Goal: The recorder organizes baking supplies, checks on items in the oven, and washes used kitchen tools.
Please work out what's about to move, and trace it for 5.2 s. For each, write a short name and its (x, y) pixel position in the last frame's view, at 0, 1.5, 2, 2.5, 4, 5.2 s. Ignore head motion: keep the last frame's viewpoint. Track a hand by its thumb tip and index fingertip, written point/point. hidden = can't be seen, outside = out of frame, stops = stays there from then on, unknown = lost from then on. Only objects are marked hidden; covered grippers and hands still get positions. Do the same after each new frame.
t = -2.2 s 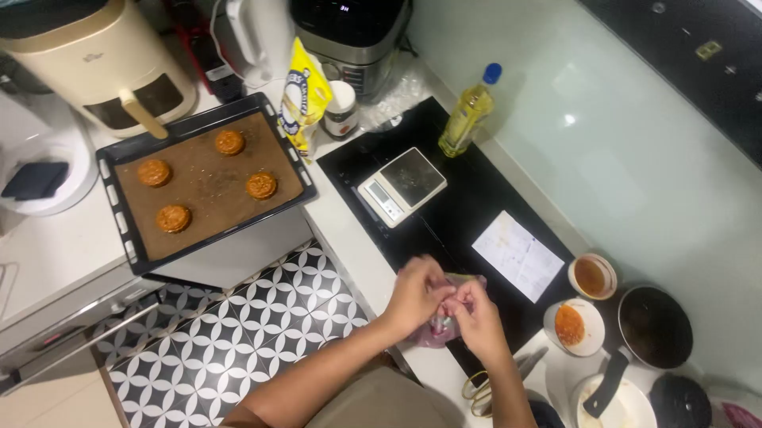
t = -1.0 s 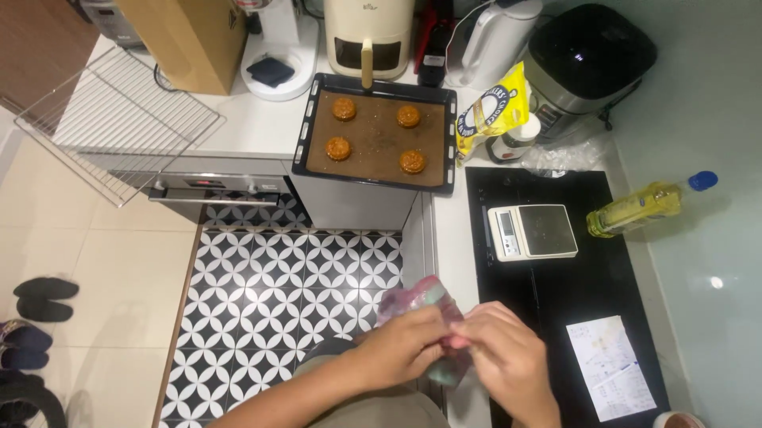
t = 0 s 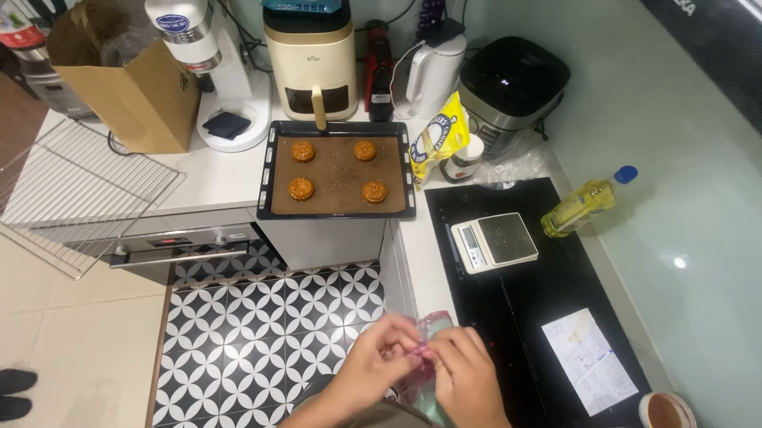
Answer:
yellow flour bag: (439, 138) (439, 138) (439, 138) (442, 145) (413, 258) (407, 251)
right hand: (428, 357)/(428, 349) (399, 159)/(395, 159) (402, 163)/(395, 169) (454, 123)/(472, 122) (453, 241)/(454, 238) (427, 213)/(434, 211)

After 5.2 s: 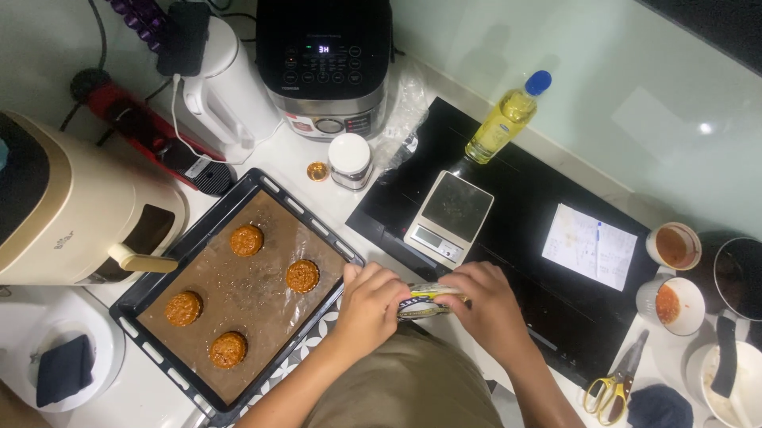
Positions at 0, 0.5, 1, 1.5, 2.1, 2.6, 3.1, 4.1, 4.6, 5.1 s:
yellow flour bag: (424, 301) (424, 303) (426, 302) (357, 293) (122, 388) hidden hidden hidden hidden hidden
glass jar with white lid: (350, 160) (350, 160) (350, 160) (350, 160) (350, 160) (350, 160) (350, 160) (318, 174) (211, 217) (85, 292)
left hand: (403, 295)/(405, 296) (403, 303)/(411, 295) (406, 316)/(414, 303) (332, 359)/(328, 346) (205, 391)/(138, 370) unknown
right hand: (441, 296)/(444, 287) (431, 298)/(434, 292) (425, 300)/(427, 294) (381, 302)/(368, 300) unknown

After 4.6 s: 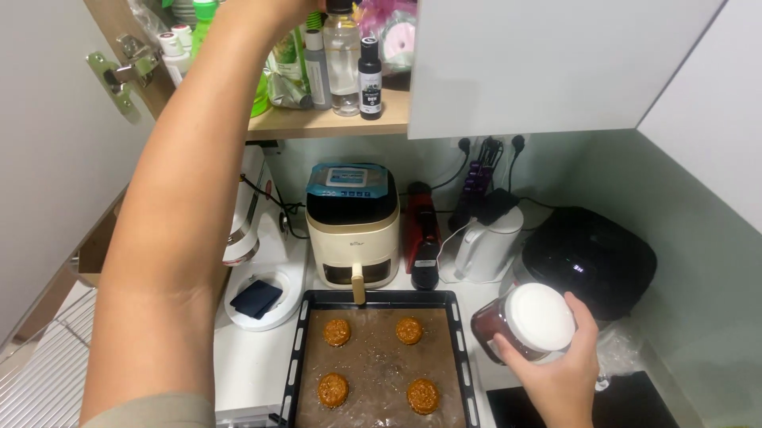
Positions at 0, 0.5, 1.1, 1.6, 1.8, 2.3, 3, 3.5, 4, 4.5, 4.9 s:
glass jar with white lid: (524, 323) (501, 319) (228, 132) (471, 31) (556, 45) hidden hidden hidden hidden hidden hidden
grey cabinet door with right hinge: (548, 65) (548, 65) (534, 28) (748, 83) outside (522, 120) (579, 97) (514, 106) hidden hidden hidden
right hand: (500, 337)/(574, 295) (482, 340)/(557, 278) (487, 105)/(423, 115) (673, 279)/(614, 250) (651, 280)/(600, 238) (662, 378)/(704, 390) outside outside outside outside outside

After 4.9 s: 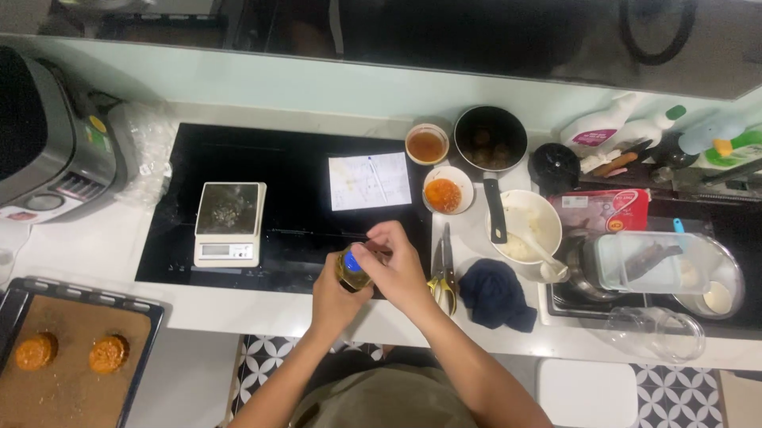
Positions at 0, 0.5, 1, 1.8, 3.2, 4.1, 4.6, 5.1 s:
oil bottle with blue cap: (355, 266) (354, 263) (352, 263) (347, 264) hidden (363, 272) (375, 269) (331, 247)
dark blue cloth: (495, 295) (501, 276) (343, 256) (373, 250) (335, 266) (89, 174) (117, 140) hidden
left hand: (371, 284)/(351, 257) (372, 277)/(348, 248) (370, 290)/(355, 253) (364, 272)/(350, 250) (328, 270)/(347, 256) (83, 197)/outside unknown
right hand: (357, 250)/(369, 237) (464, 272)/(477, 259) (336, 291)/(339, 243) (359, 273)/(376, 233) (340, 262)/(350, 256) (354, 285)/(376, 242) (364, 291)/(374, 249) (328, 281)/(328, 215)

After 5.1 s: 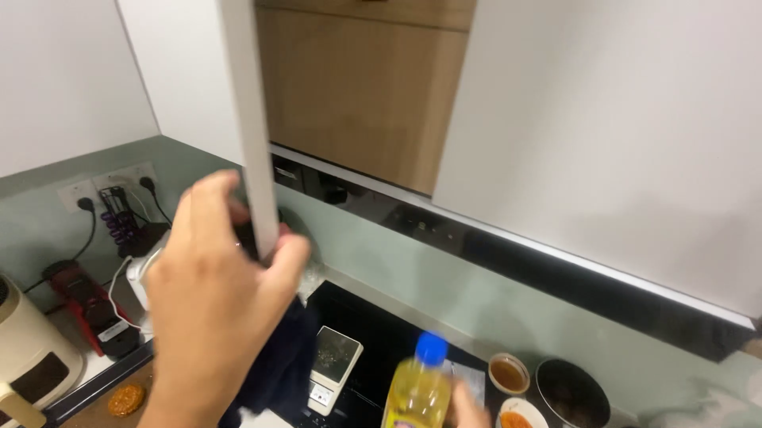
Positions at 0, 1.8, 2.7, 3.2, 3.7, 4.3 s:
dark blue cloth: (276, 363) (334, 293) (362, 402) outside outside outside
white cabinet door: (238, 101) (355, 125) hidden hidden hidden hidden
white cabinet door: hidden outside hidden hidden hidden (699, 365)
left hand: (288, 231)/(239, 180) (356, 213)/(345, 214) unknown
right hand: (406, 415)/(425, 367) outside outside outside outside outside

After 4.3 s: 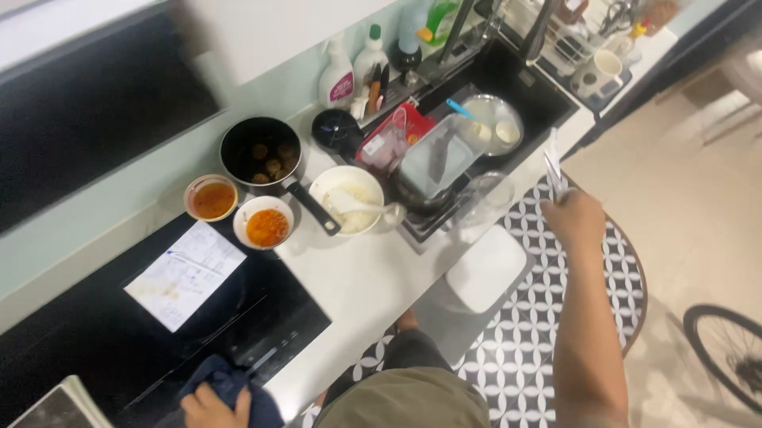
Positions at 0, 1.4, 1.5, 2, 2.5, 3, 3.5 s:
dark blue cloth: (229, 395) (340, 366) (378, 320) (254, 402) outside outside outside
left hand: (248, 389)/(204, 384) (335, 357)/(302, 340) (342, 365)/(301, 339) outside outside outside outside

